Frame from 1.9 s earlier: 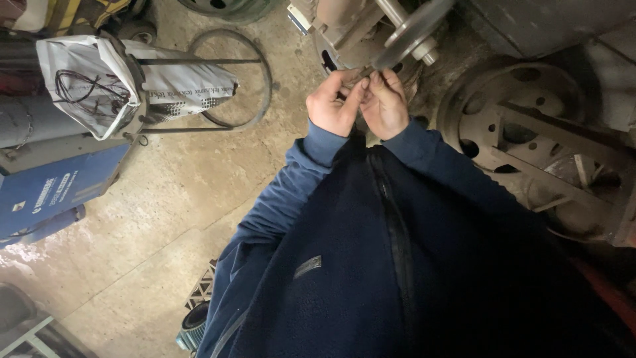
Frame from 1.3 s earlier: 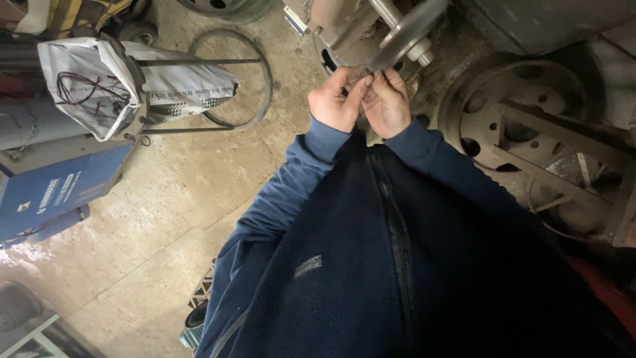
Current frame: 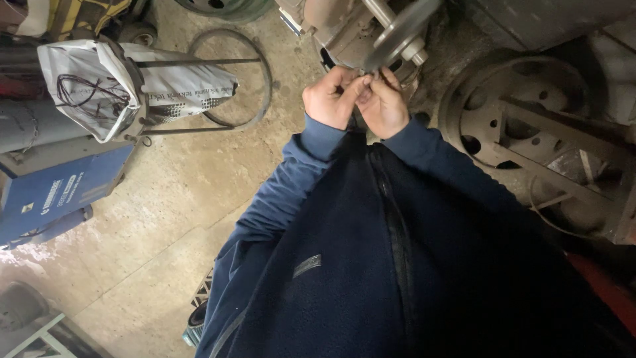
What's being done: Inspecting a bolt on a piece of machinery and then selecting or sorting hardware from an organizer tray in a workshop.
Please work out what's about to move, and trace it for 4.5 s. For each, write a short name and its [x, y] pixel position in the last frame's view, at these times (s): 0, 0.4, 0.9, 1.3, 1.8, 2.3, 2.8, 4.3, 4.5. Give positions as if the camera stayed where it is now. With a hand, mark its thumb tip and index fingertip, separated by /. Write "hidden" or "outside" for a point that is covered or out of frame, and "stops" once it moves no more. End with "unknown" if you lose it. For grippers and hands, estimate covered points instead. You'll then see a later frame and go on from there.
dark metal bolt: [362, 75] [353, 80] [346, 78] [351, 75] [352, 72] [355, 72] [360, 73] [342, 84] [345, 83]
left hand: [365, 80]/[354, 81] [351, 91]/[343, 88] [341, 90]/[335, 87] [354, 88]/[345, 83] [356, 83]/[349, 81] [359, 82]/[351, 79] [364, 81]/[356, 79] [333, 95]/[329, 96] [339, 98]/[335, 91]
right hand: [370, 80]/[372, 77] [362, 81]/[363, 88] [352, 80]/[350, 83] [359, 76]/[359, 84] [362, 74]/[363, 85] [368, 77]/[365, 77] [371, 78]/[369, 77] [346, 95]/[339, 81] [350, 90]/[347, 85]

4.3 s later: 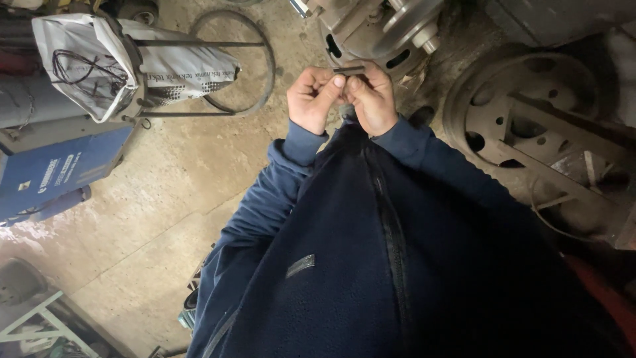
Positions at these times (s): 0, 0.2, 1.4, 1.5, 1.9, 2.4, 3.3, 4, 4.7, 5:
dark metal bolt: [349, 71] [353, 69] [365, 59] [366, 59] [371, 59] [371, 58] [355, 70] [362, 68] [351, 89] [360, 74]
left hand: [339, 82]/[335, 82] [346, 85]/[341, 78] [366, 69]/[361, 66] [367, 68]/[362, 66] [372, 67]/[366, 64] [374, 64]/[367, 63] [353, 85]/[349, 79] [363, 84]/[361, 79] [340, 96]/[341, 84] [353, 82]/[356, 73]
right hand: [352, 82]/[347, 67] [357, 77]/[354, 71] [373, 68]/[370, 66] [374, 67]/[371, 67] [377, 66]/[378, 66] [377, 68]/[375, 59] [362, 75]/[361, 72] [372, 72]/[372, 64] [362, 98]/[363, 88] [362, 87]/[361, 79]

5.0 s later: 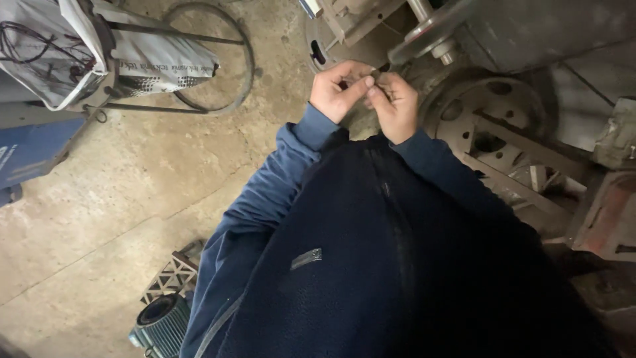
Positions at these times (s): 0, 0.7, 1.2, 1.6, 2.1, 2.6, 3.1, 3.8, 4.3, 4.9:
dark metal bolt: [373, 77] [384, 65] [382, 65] [380, 66] [364, 106] [398, 166] [476, 212] [512, 259] [497, 252] [481, 243]
shiny silver bolt: hidden hidden hidden hidden hidden hidden hidden outside outside [529, 271]
left hand: [368, 83]/[371, 75] [379, 71]/[382, 66] [377, 68]/[380, 64] [375, 72]/[379, 66] [368, 119]/[375, 97] [392, 152]/[389, 153] [496, 211]/[486, 210] [526, 252]/[524, 265] [505, 258]/[494, 266] [504, 220]/[498, 238]
right hand: [371, 90]/[371, 82] [376, 80]/[381, 79] [374, 78]/[378, 78] [374, 81]/[378, 80] [369, 102]/[377, 108] [403, 186]/[413, 191] [541, 270]/[538, 275] outside outside [539, 290]/[538, 297]

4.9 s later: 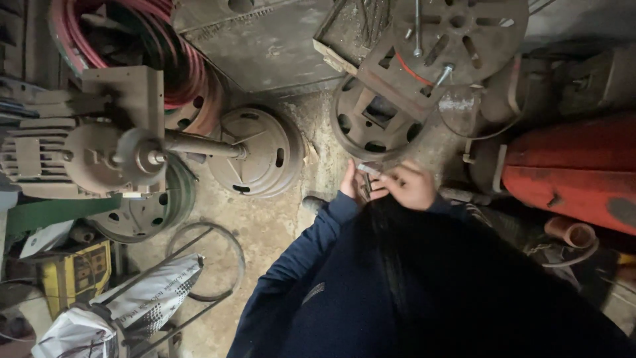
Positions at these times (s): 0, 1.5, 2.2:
dark metal bolt: [367, 184] [354, 129] [338, 178]
shiny silver bolt: [371, 171] [359, 135] [344, 180]
long steel bolt: [418, 29] [418, 29] [331, 170]
left hand: [350, 157]/[376, 168] [345, 104]/[360, 126] [320, 152]/[335, 154]
right hand: [382, 174]/[396, 178] [389, 32]/[436, 6] [323, 162]/[323, 155]

